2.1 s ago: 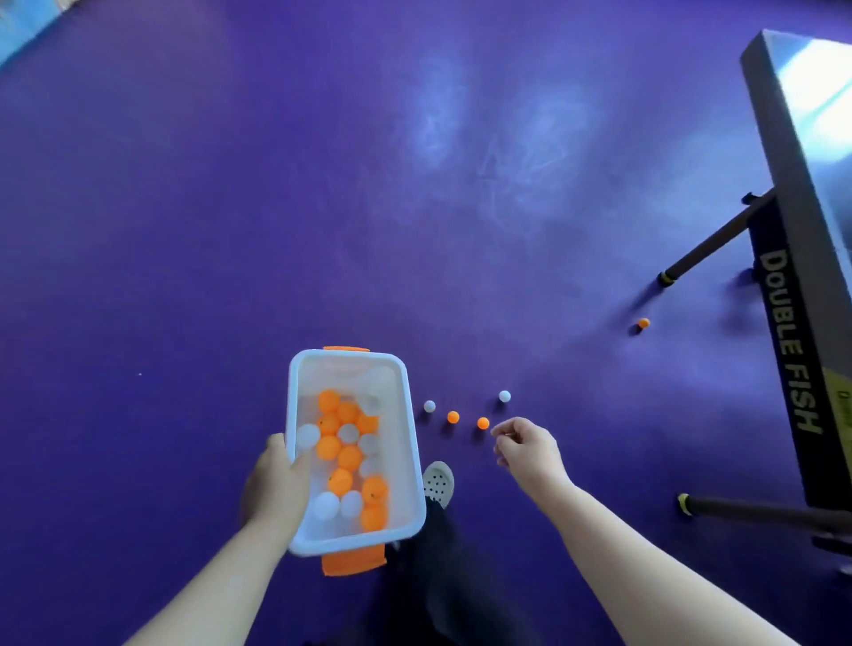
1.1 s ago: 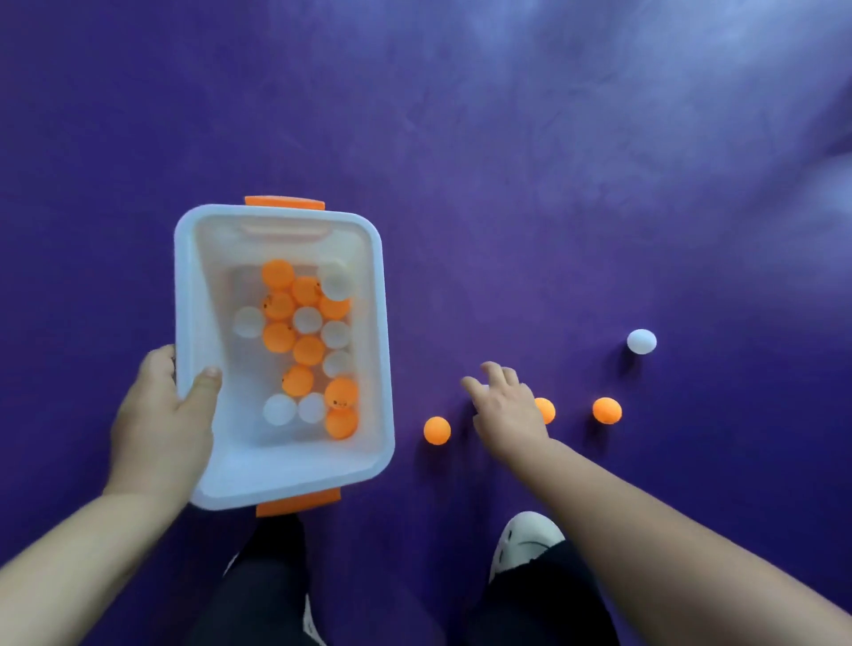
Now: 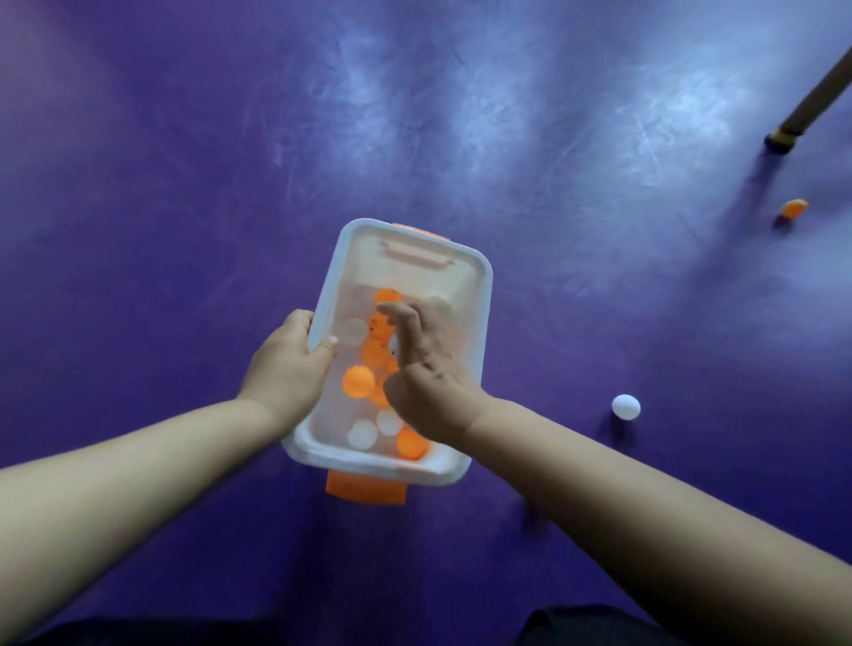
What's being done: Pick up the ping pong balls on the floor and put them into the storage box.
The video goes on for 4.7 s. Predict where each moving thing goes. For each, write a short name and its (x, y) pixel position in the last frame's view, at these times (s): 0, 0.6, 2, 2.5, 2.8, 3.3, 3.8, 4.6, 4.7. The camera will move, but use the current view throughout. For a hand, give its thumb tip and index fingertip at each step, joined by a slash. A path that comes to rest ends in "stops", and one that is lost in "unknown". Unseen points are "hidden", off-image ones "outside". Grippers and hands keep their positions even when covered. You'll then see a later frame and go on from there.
clear storage box with orange latches: (393, 354) (460, 367) (499, 372) (520, 344) (526, 333) (500, 330) (506, 300) (640, 193) (658, 184)
white ping pong ball: (626, 406) (626, 406) (626, 406) (639, 396) (552, 319) hidden hidden hidden hidden
left hand: (334, 330)/(326, 330) (410, 345)/(398, 350) (448, 351)/(442, 350) (473, 325)/(465, 325) (482, 309)/(469, 317) (445, 331)/(435, 325) (462, 304)/(454, 317) (605, 192)/(598, 200) (622, 185)/(615, 192)
right hand: (394, 368)/(374, 309) (624, 427)/(616, 421) (582, 346)/(589, 329) (641, 393)/(635, 373) (564, 302)/(617, 258) (589, 310)/(647, 251) (630, 270)/(628, 254) (752, 201)/(739, 209) (770, 194)/(760, 206)

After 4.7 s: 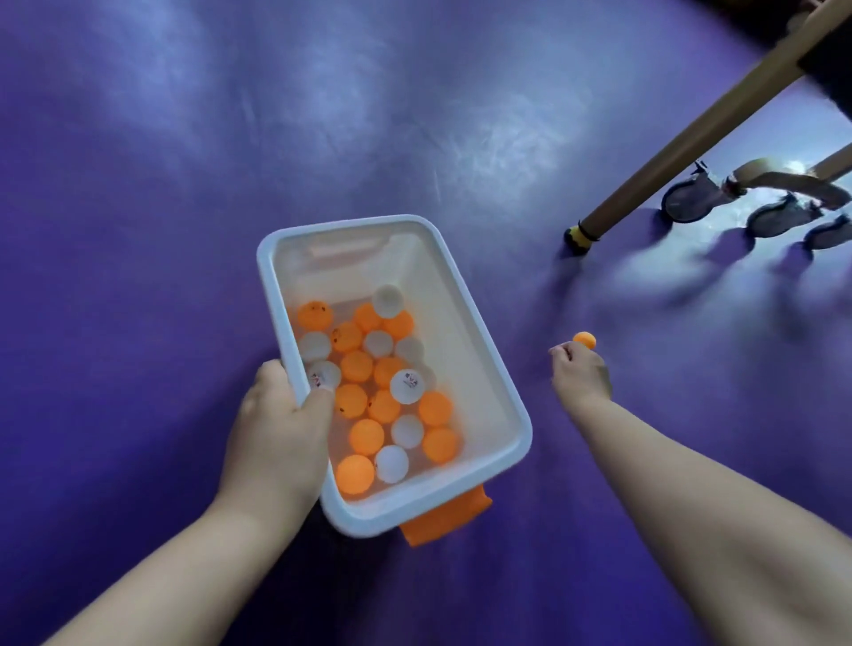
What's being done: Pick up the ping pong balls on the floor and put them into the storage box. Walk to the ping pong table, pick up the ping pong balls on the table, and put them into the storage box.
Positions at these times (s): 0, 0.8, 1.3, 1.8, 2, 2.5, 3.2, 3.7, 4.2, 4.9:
clear storage box with orange latches: (391, 376) (433, 339) (235, 335) hidden hidden hidden hidden hidden hidden hidden
orange ping pong ball: (584, 341) (545, 287) hidden hidden hidden hidden hidden hidden hidden hidden
left hand: (321, 372)/(311, 383) (370, 348)/(355, 350) (95, 305)/(44, 329) unknown
right hand: (565, 352)/(553, 366) (531, 282)/(544, 264) (423, 328)/(407, 259) unknown

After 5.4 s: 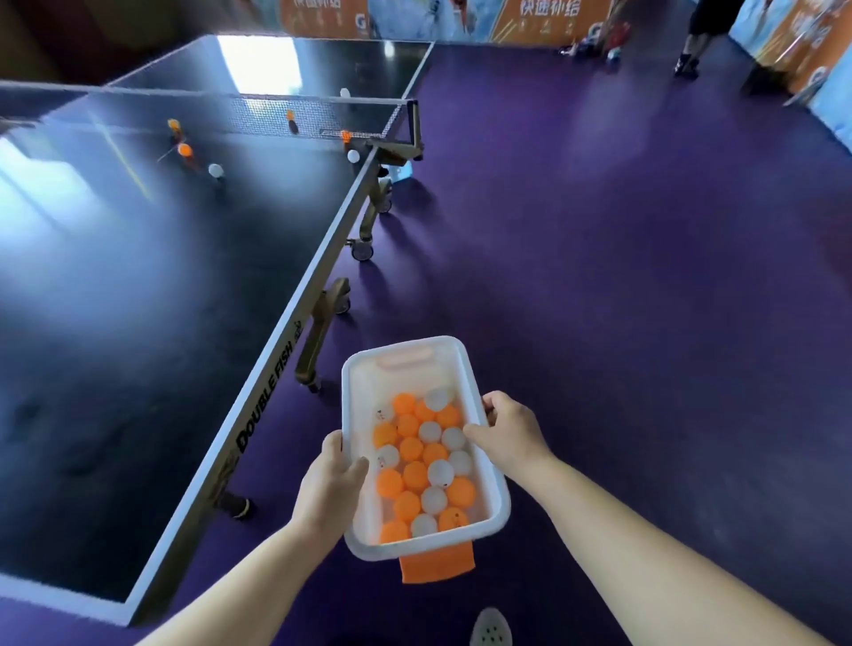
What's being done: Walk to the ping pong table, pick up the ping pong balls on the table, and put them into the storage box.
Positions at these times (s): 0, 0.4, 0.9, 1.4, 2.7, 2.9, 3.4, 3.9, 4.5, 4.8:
clear storage box with orange latches: (422, 449) (421, 354) (466, 303) (594, 276) (845, 237) (809, 227) (631, 177) (504, 139) (378, 129) (324, 132)
left hand: (361, 455)/(359, 443) (379, 350)/(376, 345) (438, 295)/(431, 294) (586, 278)/(581, 274) outside (847, 223)/(845, 209) (646, 170)/(624, 169) (508, 129)/(492, 128) (374, 128)/(360, 129) (313, 133)/(303, 129)
right hand: (467, 425)/(471, 415) (458, 328)/(460, 323) (498, 282)/(498, 279) (621, 246)/(617, 243) outside (831, 197)/(823, 193) (656, 148)/(656, 145) (520, 114)/(517, 112) (384, 102)/(382, 104) (348, 112)/(342, 118)

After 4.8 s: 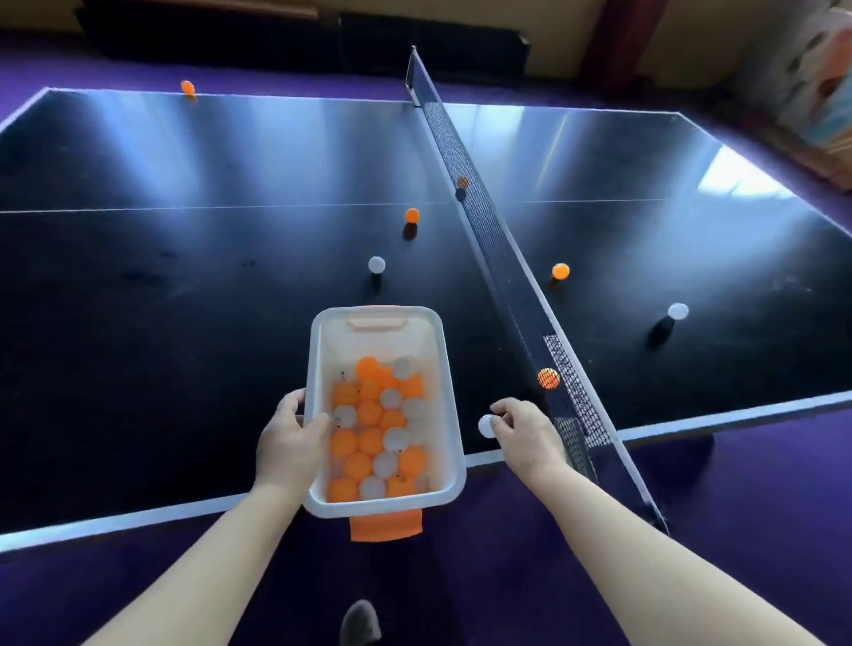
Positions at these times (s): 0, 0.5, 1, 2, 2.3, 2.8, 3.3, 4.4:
clear storage box with orange latches: (382, 413) (383, 359) (404, 314) (389, 292) (389, 292) (389, 292) (389, 292) (404, 331)
white ping pong ball: (489, 425) (481, 414) (418, 292) hidden hidden hidden hidden hidden
white ping pong ball: (377, 265) (377, 265) (377, 265) (380, 261) (388, 223) hidden hidden hidden
left hand: (324, 413)/(322, 390) (333, 354)/(328, 339) (361, 309)/(363, 303) (360, 235)/(357, 231) (366, 238)/(371, 244) (362, 237)/(371, 246) (362, 236)/(369, 244) (359, 309)/(351, 311)
right hand: (499, 413)/(492, 404) (479, 406)/(471, 392) (425, 256)/(420, 261) (382, 262)/(368, 261) (384, 210)/(379, 215) (401, 212)/(398, 216) (416, 224)/(397, 218) (436, 299)/(432, 293)

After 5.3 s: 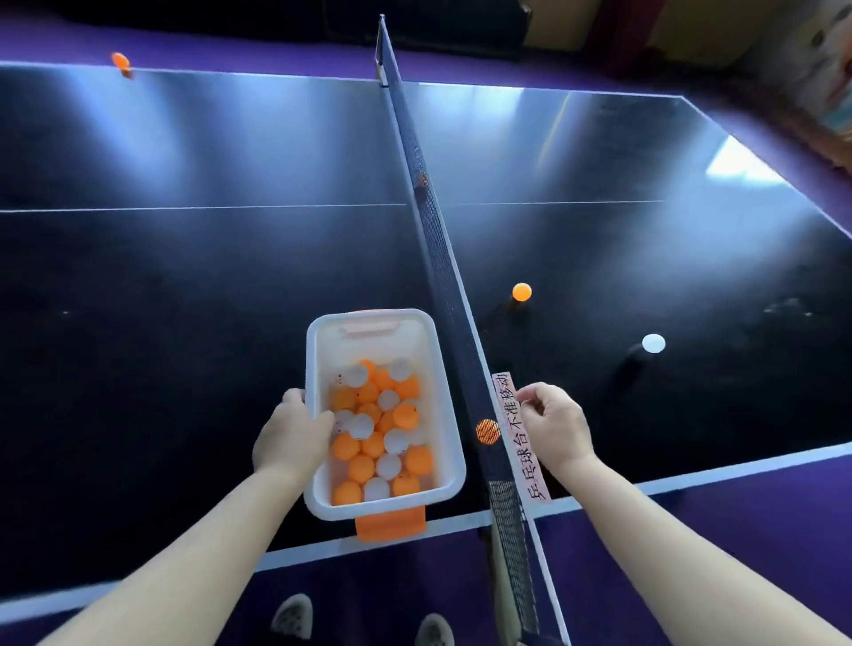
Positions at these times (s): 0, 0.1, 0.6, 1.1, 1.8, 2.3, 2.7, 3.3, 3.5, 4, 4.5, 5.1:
clear storage box with orange latches: (382, 416) (378, 422) (378, 422) (378, 422) (378, 422) (378, 422) (378, 422) (378, 422) (378, 422) (374, 418) (120, 502) outside
orange ping pong ball: (487, 432) (487, 432) (499, 401) hidden hidden hidden hidden hidden hidden hidden hidden hidden
white ping pong ball: (652, 342) (652, 342) (652, 342) (652, 342) (652, 342) (637, 349) (625, 355) (400, 330) hidden hidden hidden hidden
left hand: (326, 413)/(314, 408) (331, 402)/(292, 379) (336, 363)/(325, 338) (358, 278)/(362, 265) (463, 250)/(471, 246) (527, 264)/(535, 261) (529, 279)/(538, 278) (398, 252)/(409, 250) (351, 281)/(362, 273) (299, 451)/(296, 456) outside unknown
right hand: (529, 404)/(515, 399) (517, 415)/(506, 405) (491, 400)/(492, 386) (440, 310)/(443, 309) (508, 300)/(506, 287) (634, 327)/(640, 310) (628, 355)/(621, 343) (406, 295)/(404, 293) (392, 309)/(385, 307) (432, 396)/(430, 394) (134, 475)/(135, 475) outside

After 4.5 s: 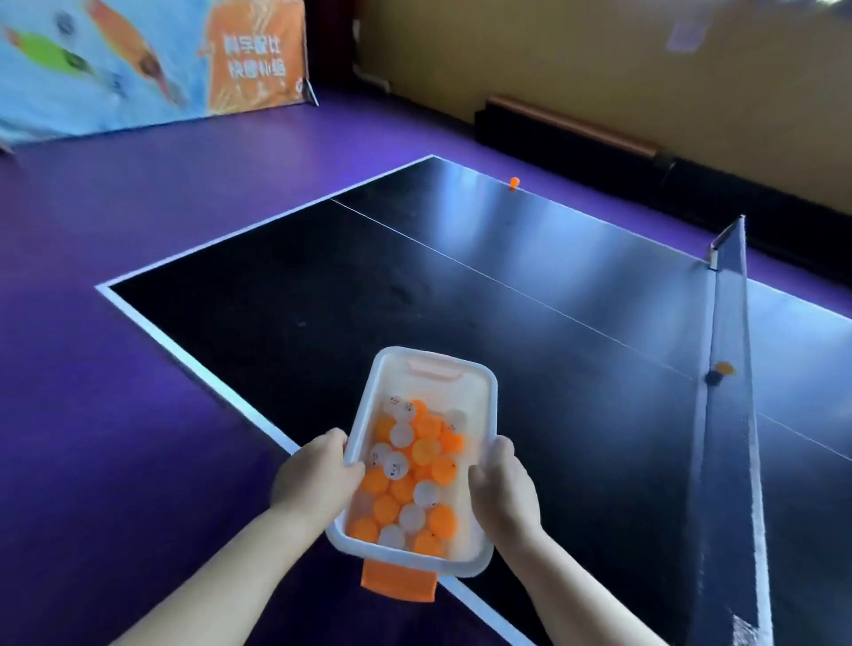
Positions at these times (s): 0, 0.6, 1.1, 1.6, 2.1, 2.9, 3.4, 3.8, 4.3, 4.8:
clear storage box with orange latches: (417, 462) (65, 376) outside outside (39, 175) (225, 141) (323, 134) (373, 132) (427, 138) (475, 152)
left hand: (353, 455)/(348, 465) outside outside outside outside (178, 94)/(170, 87) (291, 87)/(287, 84) (352, 86)/(349, 85) (414, 95)/(411, 93) (475, 105)/(473, 105)
right hand: (484, 462)/(484, 463) (39, 336)/(49, 329) outside outside (9, 124)/(20, 125) (215, 102)/(220, 100) (312, 97)/(316, 94) (369, 100)/(374, 99) (424, 107)/(428, 106) (468, 117)/(472, 122)

